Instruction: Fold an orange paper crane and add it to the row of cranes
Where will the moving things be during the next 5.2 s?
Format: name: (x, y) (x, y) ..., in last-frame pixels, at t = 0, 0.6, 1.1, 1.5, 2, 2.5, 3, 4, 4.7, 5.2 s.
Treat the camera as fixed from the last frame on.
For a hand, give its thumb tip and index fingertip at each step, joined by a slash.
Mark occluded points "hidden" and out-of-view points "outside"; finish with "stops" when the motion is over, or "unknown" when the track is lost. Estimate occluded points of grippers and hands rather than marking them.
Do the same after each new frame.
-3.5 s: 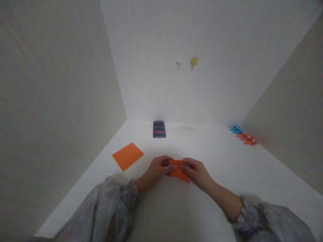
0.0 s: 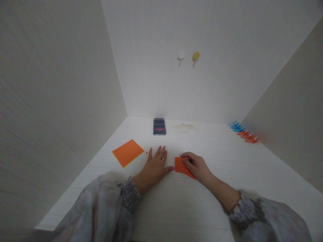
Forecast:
folded orange paper: (182, 166) (180, 166) (178, 169) (181, 169) (180, 169) (179, 169) (179, 171) (178, 172) stops
left hand: (173, 167)/(168, 152) (178, 165)/(174, 155) (171, 162)/(172, 157) (175, 171)/(177, 170) (174, 173)/(174, 168) (174, 172)/(174, 169) (174, 173)/(175, 168) (174, 174)/(175, 167) (173, 172)/(174, 169) (172, 169)/(173, 165)
right hand: (184, 159)/(180, 158) (181, 159)/(179, 155) (181, 165)/(177, 162) (183, 164)/(178, 161) (182, 163)/(180, 163) (182, 165)/(177, 165) (180, 169)/(175, 168) (181, 172)/(175, 169) stops

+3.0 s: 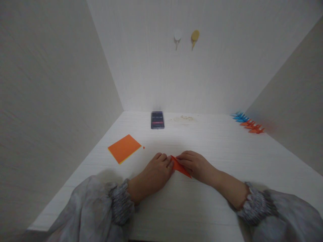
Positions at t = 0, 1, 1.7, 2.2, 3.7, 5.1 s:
right hand: (181, 165)/(175, 164) (182, 167)/(175, 165) (182, 169)/(176, 166) (181, 169)/(175, 167) (184, 167)/(175, 162) (189, 166)/(180, 167)

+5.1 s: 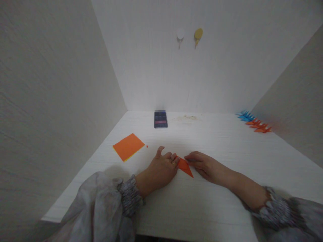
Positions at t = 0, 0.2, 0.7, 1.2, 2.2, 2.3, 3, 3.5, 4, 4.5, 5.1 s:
left hand: (179, 166)/(180, 159) (179, 165)/(181, 159) (180, 166)/(181, 160) (182, 170)/(183, 159) (179, 166)/(176, 154) (180, 166)/(176, 155) (181, 168)/(178, 155) (181, 168)/(181, 159) (180, 168)/(179, 155) (183, 177)/(185, 167) (183, 171)/(182, 171)
right hand: (194, 165)/(184, 166) (195, 165)/(185, 165) (190, 164)/(183, 166) (190, 165)/(182, 165) (190, 166)/(183, 167) (190, 166)/(184, 167) (191, 168)/(184, 169) (191, 168)/(185, 169) (192, 168)/(186, 169) (194, 166)/(187, 162) (189, 176)/(184, 169)

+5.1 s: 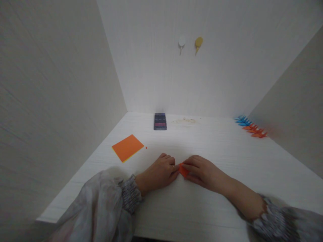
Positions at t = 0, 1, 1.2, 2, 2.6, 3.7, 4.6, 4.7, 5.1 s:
left hand: (180, 172)/(179, 172) (180, 171)/(181, 170) (179, 168)/(181, 169) (178, 167)/(180, 167) (179, 167)/(181, 165) (179, 169)/(185, 167) (180, 176)/(183, 171) (180, 179)/(182, 171) (179, 178)/(184, 173)
right hand: (186, 177)/(181, 170) (188, 170)/(186, 172) (188, 169)/(186, 172) (187, 168)/(187, 171) (188, 168)/(187, 169) (187, 172)/(183, 169) (186, 172)/(183, 175) (186, 172)/(183, 174) (188, 174)/(184, 175)

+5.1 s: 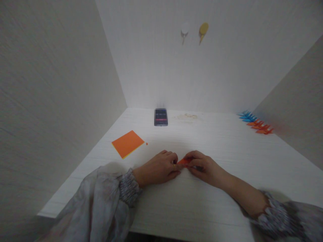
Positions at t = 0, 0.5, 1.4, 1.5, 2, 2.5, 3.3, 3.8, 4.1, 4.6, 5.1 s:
left hand: (180, 173)/(185, 168) (182, 174)/(184, 169) (182, 174)/(185, 171) (182, 175)/(186, 171) (176, 167)/(183, 164) (177, 171)/(179, 172) (176, 175)/(184, 166) (177, 174)/(183, 167) (180, 174)/(185, 166) (181, 171)/(182, 167) (176, 169)/(183, 164)
right hand: (190, 169)/(185, 170) (192, 172)/(184, 170) (194, 176)/(188, 177) (194, 174)/(190, 178) (193, 175)/(190, 179) (192, 174)/(188, 175) (191, 173)/(186, 174) (191, 173)/(186, 174) (191, 172)/(186, 174) (191, 172)/(187, 175) (193, 173)/(190, 176)

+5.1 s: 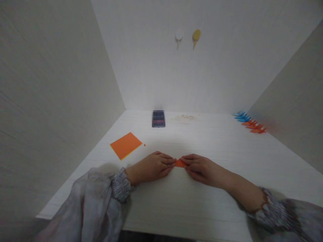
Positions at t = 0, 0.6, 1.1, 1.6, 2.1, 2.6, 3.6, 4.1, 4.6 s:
folded orange paper: (180, 163) (178, 163) (182, 163) (183, 162) (183, 162) (185, 161) (183, 163) (174, 159) (174, 160)
left hand: (172, 169)/(180, 164) (173, 169)/(179, 165) (174, 169)/(178, 166) (174, 168)/(178, 164) (174, 171)/(178, 167) (179, 173)/(181, 171) (182, 177)/(184, 175) (170, 158)/(171, 156) (170, 160)/(170, 157)
right hand: (189, 173)/(186, 176) (185, 174)/(176, 166) (180, 171)/(175, 169) (188, 169)/(188, 174) (189, 163)/(187, 163) (187, 161)/(190, 160) (188, 161)/(188, 160) (177, 155)/(171, 149) (179, 157)/(179, 159)

